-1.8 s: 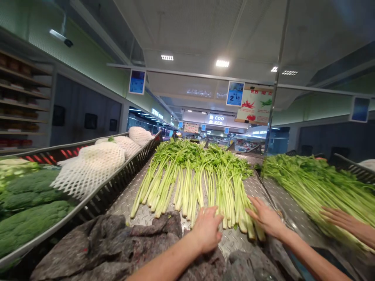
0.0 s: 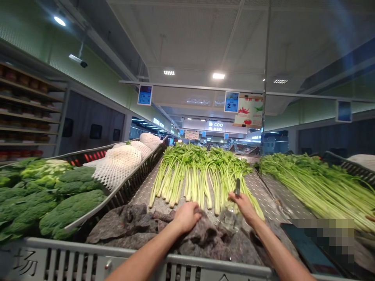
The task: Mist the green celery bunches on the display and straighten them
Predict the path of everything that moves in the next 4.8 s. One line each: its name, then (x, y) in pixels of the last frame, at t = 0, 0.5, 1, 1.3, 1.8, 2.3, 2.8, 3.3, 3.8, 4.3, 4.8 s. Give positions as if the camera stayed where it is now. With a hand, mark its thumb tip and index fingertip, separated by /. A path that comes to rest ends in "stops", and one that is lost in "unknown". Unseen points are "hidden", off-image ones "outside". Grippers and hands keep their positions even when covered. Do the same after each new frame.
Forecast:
clear spray bottle with black trigger: (232, 209) (230, 218) (217, 198) (199, 201) (200, 198) (215, 198) (227, 197) (234, 201) (242, 205) (240, 207) (238, 208)
mottled gray cloth: (202, 236) (187, 228) stops
left hand: (199, 220)/(198, 216) (205, 209)/(205, 200) (164, 181)/(163, 178) (166, 181)/(166, 177) (165, 182)/(165, 178) (175, 175)/(174, 170) (174, 179)/(172, 173) (178, 180)/(177, 173) stops
right hand: (228, 192)/(229, 199) (227, 203)/(227, 207) (214, 181)/(212, 176) (197, 185)/(195, 180) (201, 182)/(200, 176) (217, 182)/(216, 177) (229, 181)/(228, 178) unknown

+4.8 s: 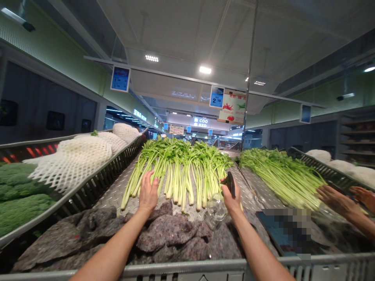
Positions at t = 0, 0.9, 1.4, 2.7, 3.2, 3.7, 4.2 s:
clear spray bottle with black trigger: (220, 203) (213, 208) (195, 193) (167, 208) (180, 201) (187, 202) (181, 202)
green celery bunch: (135, 174) (135, 174) (135, 174) (135, 174) (136, 172) (135, 170) (138, 167)
left hand: (155, 178)/(155, 172) (153, 178)/(153, 172) (149, 178)/(149, 172) (140, 177)/(140, 173) (139, 185)/(131, 180) (124, 194)/(127, 190) (137, 174)/(134, 167)
right hand: (223, 185)/(222, 180) (214, 190)/(212, 185) (198, 176)/(197, 172) (166, 194)/(162, 188) (180, 185)/(177, 179) (186, 186)/(184, 181) (181, 189)/(178, 182)

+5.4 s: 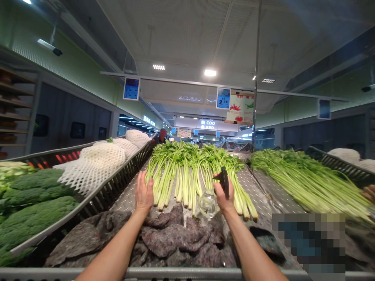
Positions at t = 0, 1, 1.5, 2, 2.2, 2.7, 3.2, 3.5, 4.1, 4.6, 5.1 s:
clear spray bottle with black trigger: (212, 197) hidden hidden hidden (233, 209) (235, 215) (235, 211) (235, 209) (203, 202) (199, 202) (171, 206)
left hand: (150, 179)/(146, 171) (154, 182)/(149, 174) (154, 185)/(149, 177) (153, 183)/(149, 175) (153, 182)/(150, 173) (153, 181)/(151, 174) (154, 181)/(153, 176) (154, 181)/(152, 175) (153, 182)/(151, 175) (181, 196)/(177, 181) (177, 184)/(177, 180)

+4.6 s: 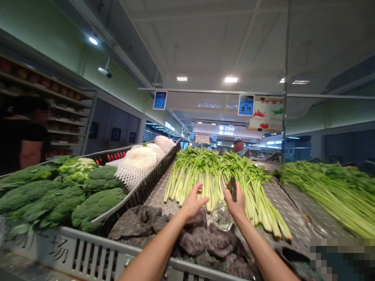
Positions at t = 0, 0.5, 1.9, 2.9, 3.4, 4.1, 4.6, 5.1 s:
clear spray bottle with black trigger: (225, 208) (199, 208) (182, 203) (180, 213) (176, 215) stops
left hand: (207, 199)/(203, 185) (204, 188)/(203, 184) (190, 193)/(189, 183) (182, 208)/(183, 196) stops
right hand: (225, 189)/(226, 184) (193, 193)/(196, 178) (260, 207)/(262, 199) (259, 210)/(259, 202) unknown

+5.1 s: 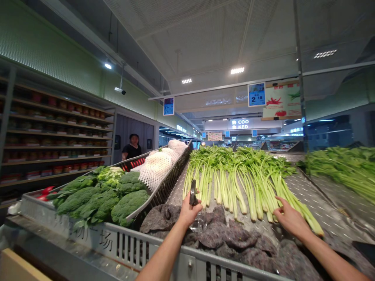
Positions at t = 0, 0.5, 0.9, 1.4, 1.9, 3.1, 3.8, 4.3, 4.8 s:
clear spray bottle with black trigger: (196, 212) (195, 209) (195, 209) (196, 210) (195, 209) (200, 197) (207, 198) (219, 200) (228, 203)
left hand: (200, 206)/(198, 193) (201, 204)/(200, 194) (201, 204)/(200, 195) (200, 204)/(200, 195) (200, 204)/(198, 193) (205, 186)/(204, 177) (212, 188)/(211, 180) (225, 191)/(223, 180) (234, 193)/(232, 182)

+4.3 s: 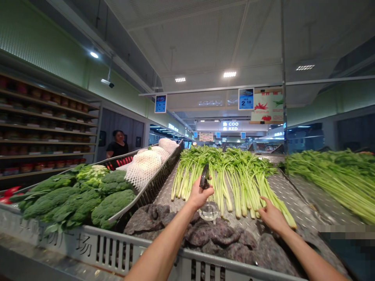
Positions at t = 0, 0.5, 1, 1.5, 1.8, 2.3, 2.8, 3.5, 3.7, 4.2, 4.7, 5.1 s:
clear spray bottle with black trigger: (207, 199) (215, 202) (227, 203) (232, 206) (230, 204) (251, 213) (290, 215) (292, 220) (277, 216) (269, 225) (265, 222) (263, 222)
left hand: (213, 190)/(212, 179) (221, 192)/(220, 181) (233, 194)/(232, 181) (239, 196)/(237, 183) (238, 196)/(234, 182) (245, 210)/(238, 183) (180, 182)/(175, 176) (177, 184)/(173, 178) (178, 188)/(174, 181) (177, 188)/(174, 181) (180, 186)/(176, 178) (182, 186)/(178, 179)
right hand: (261, 208)/(260, 198) (261, 208)/(260, 198) (261, 209)/(260, 197) (261, 206)/(260, 196) (240, 196)/(238, 181) (248, 186)/(245, 183) (285, 192)/(284, 187) (289, 197)/(290, 191) (277, 197)/(277, 191) (270, 202)/(270, 198) (263, 199)/(263, 195) (262, 199)/(261, 195)

